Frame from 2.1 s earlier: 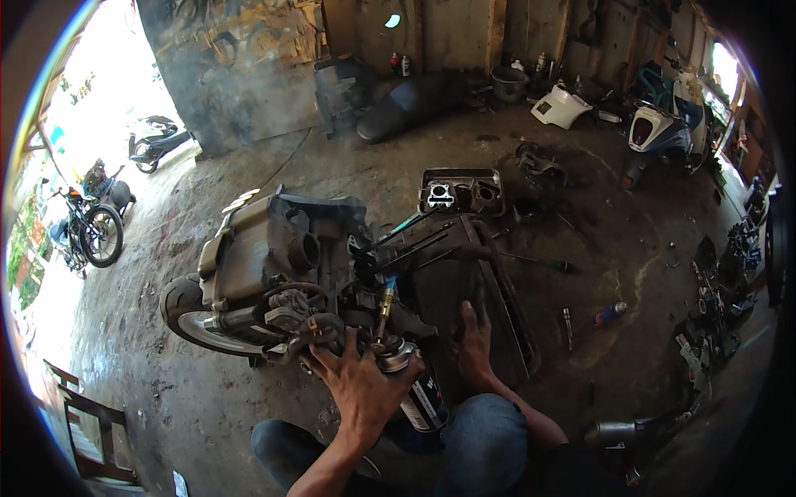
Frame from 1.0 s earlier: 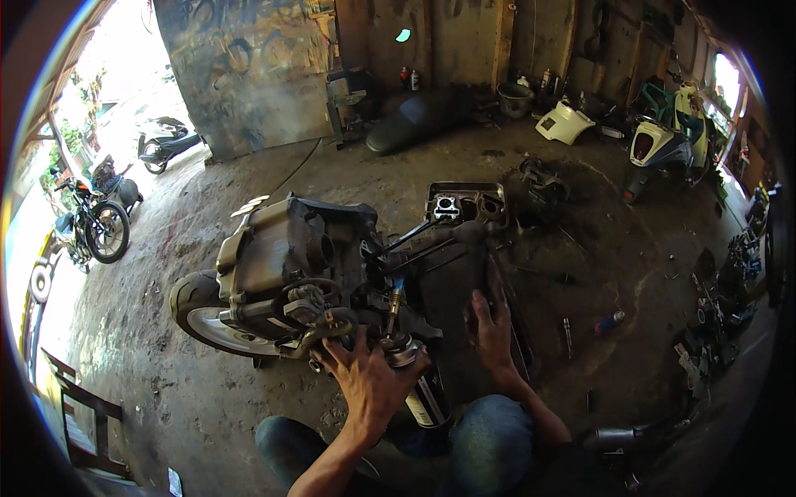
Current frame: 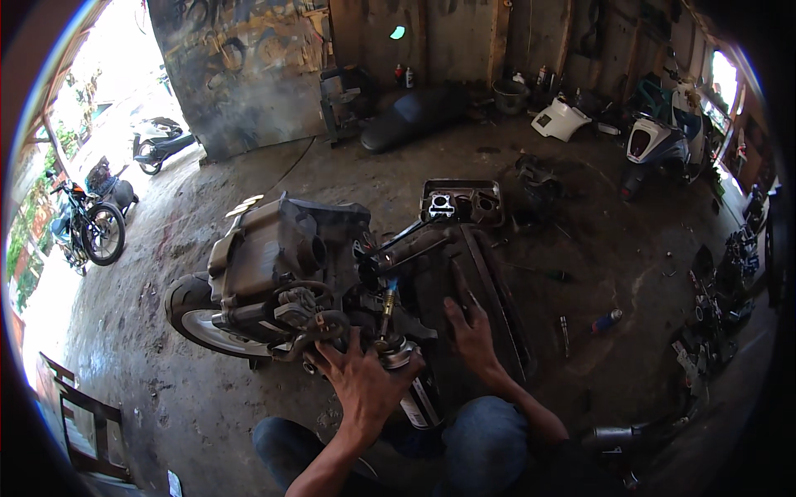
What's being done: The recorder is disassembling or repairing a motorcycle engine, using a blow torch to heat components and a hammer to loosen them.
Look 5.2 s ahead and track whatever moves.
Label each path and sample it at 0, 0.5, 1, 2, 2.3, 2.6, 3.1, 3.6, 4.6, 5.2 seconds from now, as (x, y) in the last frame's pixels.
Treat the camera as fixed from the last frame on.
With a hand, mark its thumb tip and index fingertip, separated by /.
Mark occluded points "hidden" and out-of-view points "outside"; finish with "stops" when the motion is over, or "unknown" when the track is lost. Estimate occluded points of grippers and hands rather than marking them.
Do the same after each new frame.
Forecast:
dark-handled hammer: (458, 276) (479, 265) (452, 279) (484, 274) (470, 286) (453, 298) (459, 292) (474, 268) (485, 264) (471, 270)
right hand: (450, 300)/(458, 270) (462, 298)/(465, 282) (447, 301)/(454, 273) (471, 303)/(481, 284) (464, 307)/(472, 287) (450, 311)/(459, 284) (455, 314)/(458, 293) (469, 303)/(485, 274) (468, 299)/(477, 280) (456, 304)/(459, 286)

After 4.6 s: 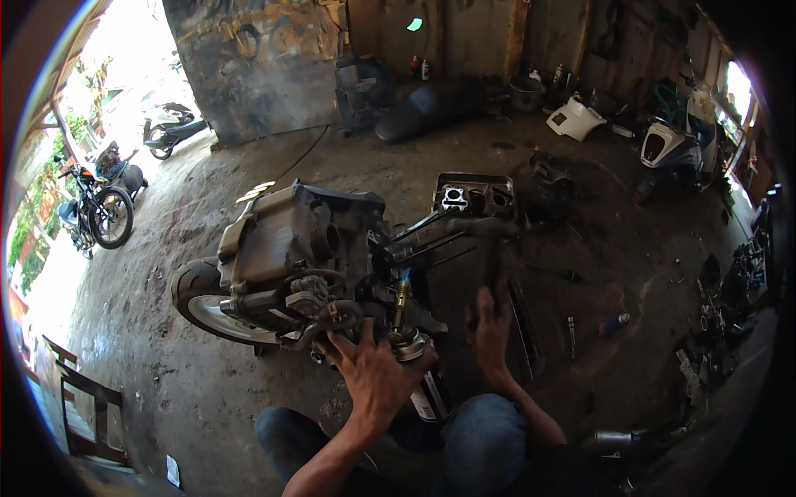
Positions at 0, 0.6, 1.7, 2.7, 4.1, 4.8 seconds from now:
dark-handled hammer: (490, 261) (476, 266) (467, 291) (469, 288) (487, 262) (474, 262)
right hand: (471, 295)/(481, 276) (460, 299)/(463, 281) (471, 305)/(479, 284) (464, 307)/(474, 284) (477, 298)/(486, 276) (466, 288)/(476, 263)

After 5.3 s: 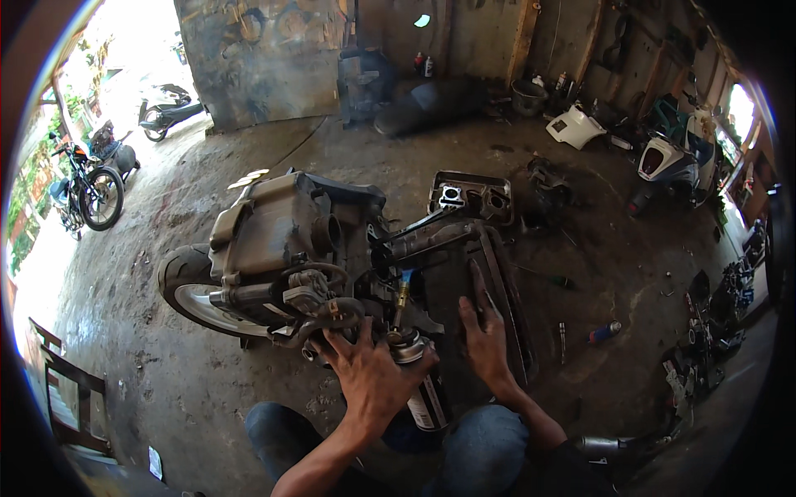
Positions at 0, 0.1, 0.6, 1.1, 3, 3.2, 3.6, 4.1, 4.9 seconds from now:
dark-handled hammer: (473, 268) (488, 265) (472, 269) (475, 265) (506, 288) (491, 287) (471, 299) (486, 287) (469, 296)
left hand: (435, 357)/(382, 334) (433, 356)/(380, 333) (436, 355)/(384, 335) (431, 356)/(379, 329) (432, 358)/(396, 346) (432, 358)/(398, 346) (433, 357)/(397, 344) (434, 355)/(395, 339) (432, 351)/(393, 334)
right hand: (465, 300)/(482, 266) (476, 301)/(486, 279) (468, 300)/(481, 274) (468, 297)/(476, 277) (502, 310)/(507, 297) (484, 311)/(492, 293) (467, 314)/(477, 289) (475, 310)/(485, 288) (470, 314)/(471, 294)

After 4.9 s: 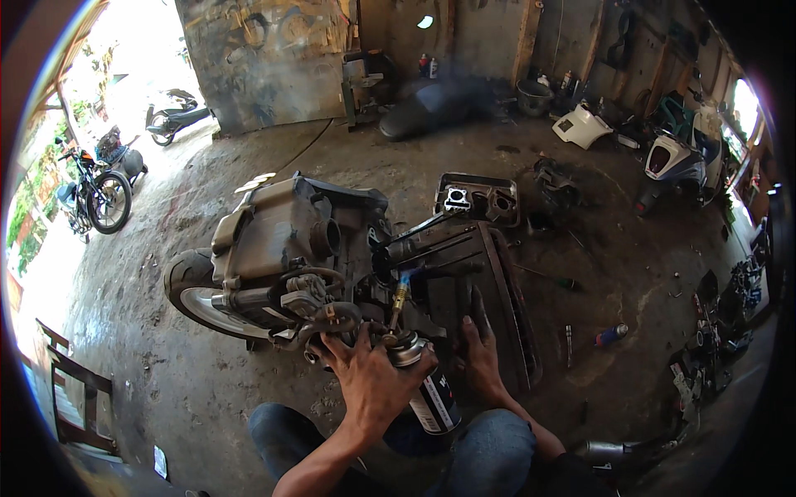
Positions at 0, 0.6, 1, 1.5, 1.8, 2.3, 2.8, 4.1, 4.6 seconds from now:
butane blow torch canister: (419, 376) (420, 376) (425, 377) (419, 376) (436, 369) (440, 350) (439, 348) (438, 364) (435, 361)
dark-handled hammer: (470, 299) (577, 385) hidden hidden hidden hidden hidden hidden hidden
left hand: (430, 355)/(392, 337) (432, 354)/(387, 341) (429, 355)/(395, 340) (433, 360)/(392, 347) (432, 364)/(384, 345) (421, 369)/(386, 338) (415, 367)/(385, 345) (407, 370)/(380, 347) (410, 370)/(382, 350)
right hand: (470, 318)/(473, 298) (556, 406)/(571, 394) (577, 407)/(591, 401) (424, 409)/(463, 350) (430, 401)/(453, 350) (434, 385)/(457, 334) (433, 383)/(456, 330) (423, 377)/(444, 355) (420, 376)/(438, 355)

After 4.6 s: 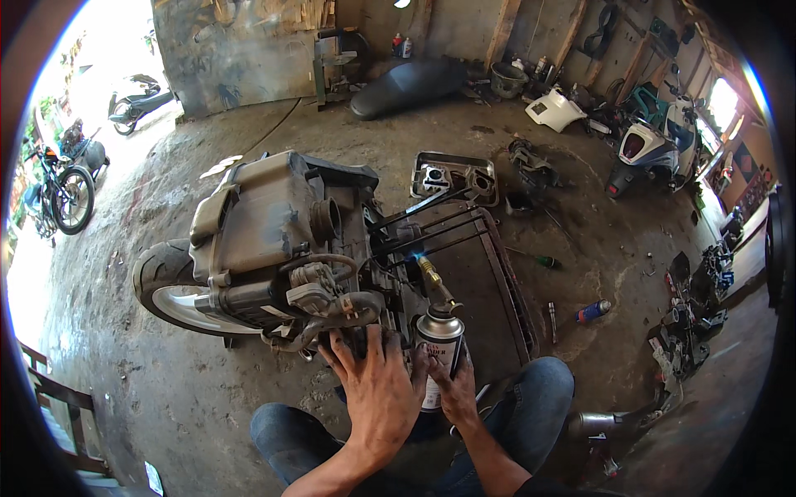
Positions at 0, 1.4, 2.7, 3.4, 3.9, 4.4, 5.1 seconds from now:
butane blow torch canister: (438, 345) (432, 352) (434, 363) (435, 364) (577, 362) (690, 362) (664, 346)
left hand: (420, 358)/(387, 339) (422, 345)/(419, 326) (424, 354)/(436, 328) (426, 354)/(439, 329) (418, 380)/(409, 347) (266, 327)/(256, 301) (194, 180)/(184, 175)
right hand: (427, 363)/(438, 338) (414, 371)/(436, 342) (415, 383)/(435, 347) (414, 384)/(438, 345) (595, 388)/(572, 341) (685, 351)/(693, 361) (600, 232)/(609, 233)

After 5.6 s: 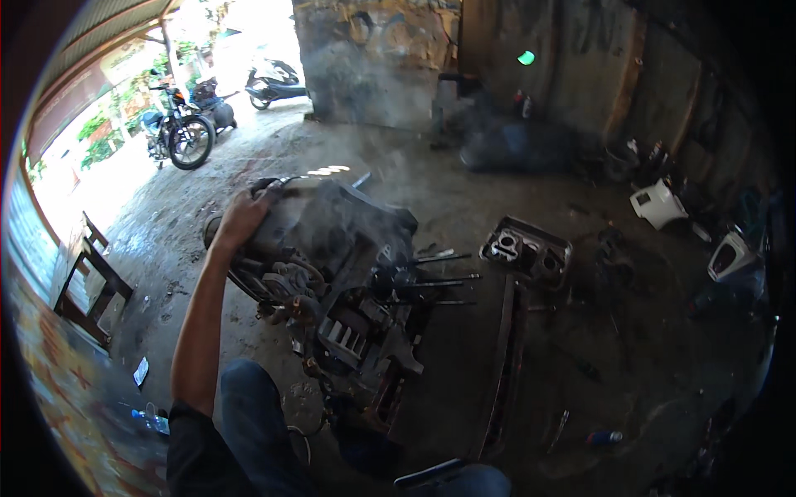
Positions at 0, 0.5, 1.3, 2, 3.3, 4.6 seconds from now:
dark-handled hammer: (498, 495) (498, 495) hidden hidden hidden (480, 326)
right hand: (630, 380)/(637, 378) (571, 469)/(575, 470) (505, 466)/(531, 462) (598, 437)/(625, 441) (526, 487)/(549, 492) (478, 358)/(480, 351)

